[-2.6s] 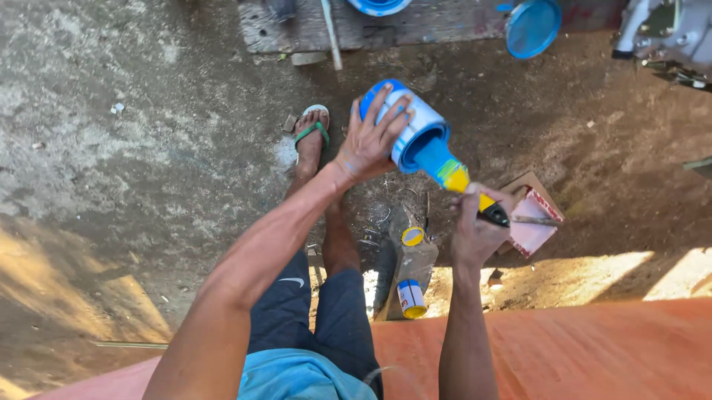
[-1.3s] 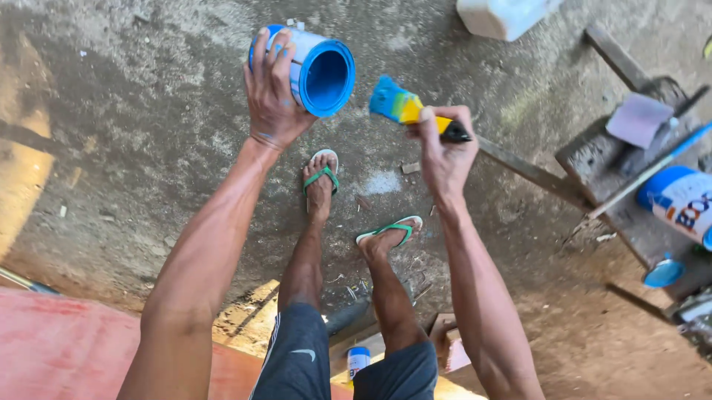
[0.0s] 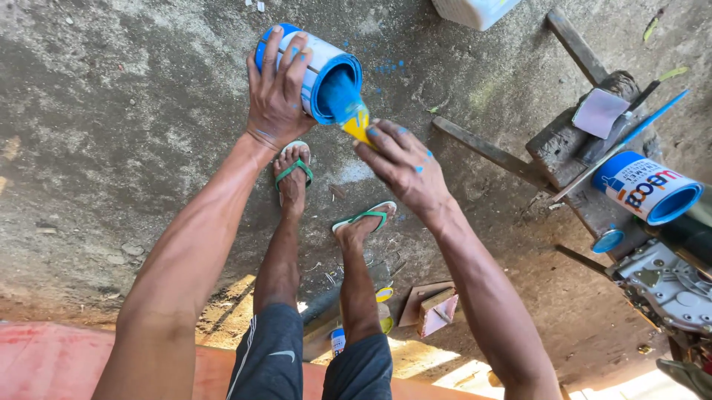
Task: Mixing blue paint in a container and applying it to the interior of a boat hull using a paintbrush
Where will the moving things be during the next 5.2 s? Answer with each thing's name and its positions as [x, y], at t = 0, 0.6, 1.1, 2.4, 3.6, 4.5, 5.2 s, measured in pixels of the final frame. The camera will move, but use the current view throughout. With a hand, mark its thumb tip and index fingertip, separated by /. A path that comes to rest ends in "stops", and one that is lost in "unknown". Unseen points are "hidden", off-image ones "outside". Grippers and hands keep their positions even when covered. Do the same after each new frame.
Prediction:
blue and white paint can: [310, 72] [310, 76] [316, 79] [334, 86] [362, 116] [398, 151] [398, 148]
yellow-handled paintbrush: [357, 124] [390, 134] [415, 131] [410, 134] [381, 153] [435, 199] [443, 200]
left hand: [337, 99]/[307, 55] [341, 106]/[310, 56] [343, 104]/[314, 60] [352, 107]/[336, 77] [369, 136]/[371, 110] [400, 167]/[406, 147] [406, 166]/[406, 141]
right hand: [367, 158]/[358, 145] [406, 163]/[393, 157] [438, 151]/[436, 136] [432, 137]/[431, 139] [370, 152]/[378, 142] [456, 201]/[447, 207] [445, 216]/[451, 207]

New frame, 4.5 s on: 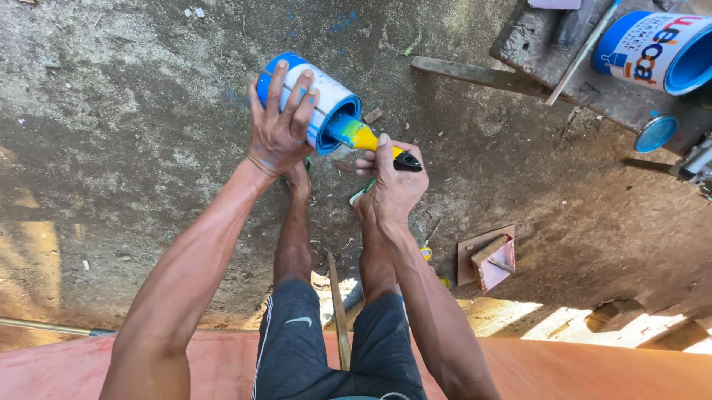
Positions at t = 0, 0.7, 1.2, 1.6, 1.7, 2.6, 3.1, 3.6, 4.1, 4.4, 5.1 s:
blue and white paint can: [309, 102] [316, 100] [319, 102] [299, 95] [299, 94] [293, 92] [289, 90] [287, 81] [302, 89] stops
yellow-handled paintbrush: [368, 140] [369, 139] [386, 139] [402, 142] [389, 150] [350, 144] [384, 137] [397, 125] [397, 133] [406, 121] [424, 132]
left hand: [321, 119]/[314, 95] [336, 116]/[318, 89] [338, 118]/[322, 89] [327, 116]/[296, 80] [332, 119]/[298, 80] [324, 111]/[293, 78] [318, 104]/[286, 75] [318, 93]/[280, 67] [322, 104]/[301, 76] [336, 111]/[302, 80] [319, 99]/[294, 78]
right hand: [388, 136]/[386, 146] [376, 155]/[382, 144] [396, 149]/[401, 144] [409, 166]/[413, 152] [399, 174]/[396, 167] [362, 176]/[354, 163] [387, 162]/[387, 151] [400, 150]/[399, 139] [420, 131]/[418, 134] [430, 114]/[428, 124] [449, 133]/[447, 140]

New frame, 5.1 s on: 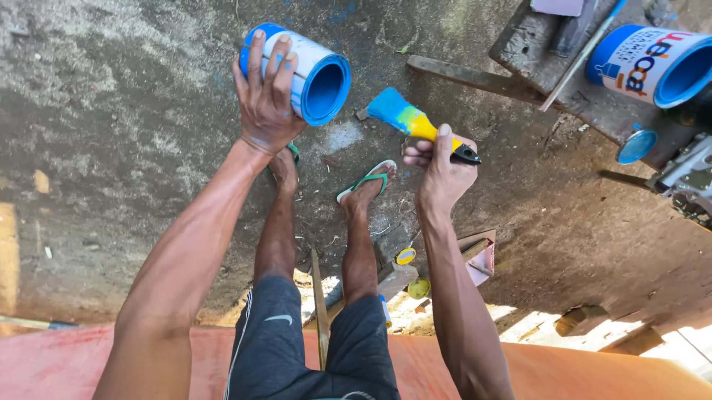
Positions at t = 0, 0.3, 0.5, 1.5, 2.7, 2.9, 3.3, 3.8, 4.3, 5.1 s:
blue and white paint can: [296, 73] [306, 76] [303, 78] [320, 104] [327, 105] [324, 104] [319, 104] [318, 105] [329, 111] [636, 145]
yellow-handled paintbrush: [423, 127] [392, 119] [418, 128] [439, 173] [380, 163] [392, 159] [432, 160] [425, 141] [438, 163] [550, 282]
left hand: [317, 86]/[292, 61] [330, 95]/[303, 63] [333, 100]/[298, 62] [342, 127]/[300, 80] [348, 129]/[324, 95] [344, 125]/[322, 94] [336, 121]/[317, 93] [344, 125]/[314, 94] [348, 129]/[320, 95] [582, 178]/[689, 100]
right hand: [448, 129]/[445, 136] [411, 126]/[416, 127] [437, 132]/[440, 138] [454, 194]/[461, 190] [381, 195]/[384, 182] [400, 184]/[401, 176] [439, 179]/[447, 170] [448, 145]/[446, 149] [461, 174]/[459, 181] [562, 295]/[549, 296]

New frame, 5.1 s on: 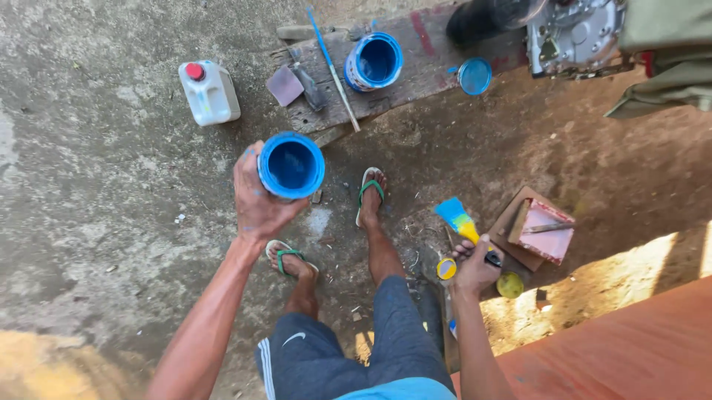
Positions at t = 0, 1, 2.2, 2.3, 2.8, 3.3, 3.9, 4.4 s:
blue and white paint can: [290, 166] [360, 67] [390, 58] [394, 57] [399, 54] [405, 52] stops
yellow-handled paintbrush: [468, 230] [509, 205] [529, 225] [531, 228] [527, 245] [524, 255] stops
left hand: [303, 193]/[259, 147] [355, 103]/[344, 36] [389, 99]/[384, 29] [392, 97]/[388, 29] [399, 95]/[397, 19] [407, 92]/[398, 32] stops
right hand: [485, 234]/[480, 241] [523, 211]/[524, 214] [538, 235]/[539, 240] [541, 239]/[540, 242] [537, 255]/[535, 259] [534, 266]/[531, 271] stops

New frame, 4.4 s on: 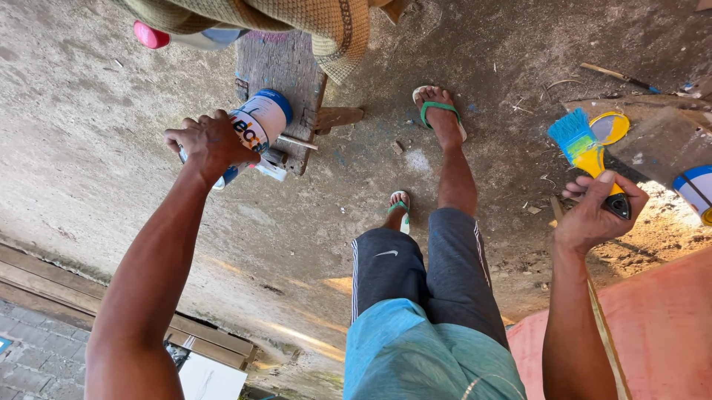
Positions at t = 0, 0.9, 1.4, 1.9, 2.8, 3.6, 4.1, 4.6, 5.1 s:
blue and white paint can: [231, 142] [235, 142] [233, 146] [231, 143] [230, 147] [226, 147] [221, 147] [215, 149] [217, 153]
yellow-handled paintbrush: [591, 161] [594, 161] [599, 161] [588, 167] [589, 158] [585, 161] [564, 190] [553, 205] [550, 208]
left hand: [261, 164]/[220, 129] [264, 163]/[220, 131] [267, 162]/[220, 133] [256, 155]/[224, 120] [269, 159]/[221, 133] [274, 151]/[225, 138] [258, 148]/[226, 139] [254, 151]/[218, 145] [262, 167]/[217, 141]
right hand: [613, 172]/[613, 180] [617, 173]/[616, 181] [615, 177]/[618, 179] [602, 183]/[604, 184] [604, 174]/[609, 175] [607, 175]/[610, 181] [586, 204]/[589, 209] [574, 222]/[577, 225] [570, 224]/[574, 227]

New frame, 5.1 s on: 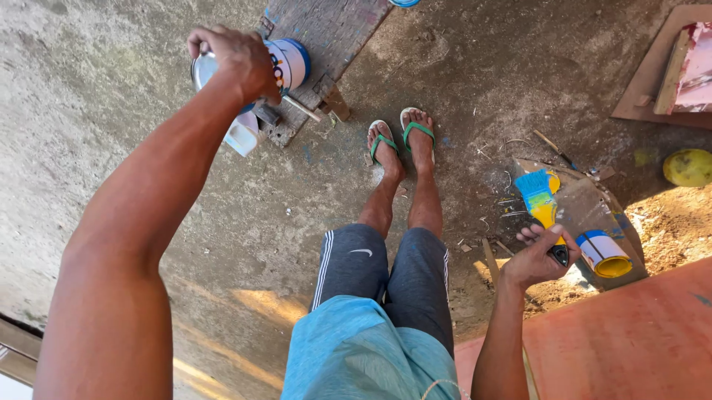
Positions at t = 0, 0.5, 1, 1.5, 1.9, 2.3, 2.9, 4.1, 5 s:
blue and white paint can: [234, 73] [240, 76] [230, 76] [227, 86] [238, 78] [236, 81] [238, 81] [235, 77] [265, 128]
yellow-handled paintbrush: [544, 213] [534, 204] [534, 198] [534, 198] [529, 193] [536, 195] [540, 187] [530, 173] [305, 139]
left hand: [280, 107]/[237, 61] [260, 120]/[240, 41] [247, 120]/[235, 50] [243, 125]/[216, 63] [252, 112]/[229, 54] [251, 116]/[230, 54] [258, 116]/[226, 55] [255, 115]/[215, 58] [301, 141]/[237, 119]
right hand: [561, 228]/[561, 232] [550, 217]/[550, 222] [550, 211]/[548, 216] [550, 211]/[548, 216] [544, 206]/[543, 211] [551, 208]/[551, 213] [556, 199]/[555, 205] [548, 184]/[549, 190] [319, 138]/[328, 132]

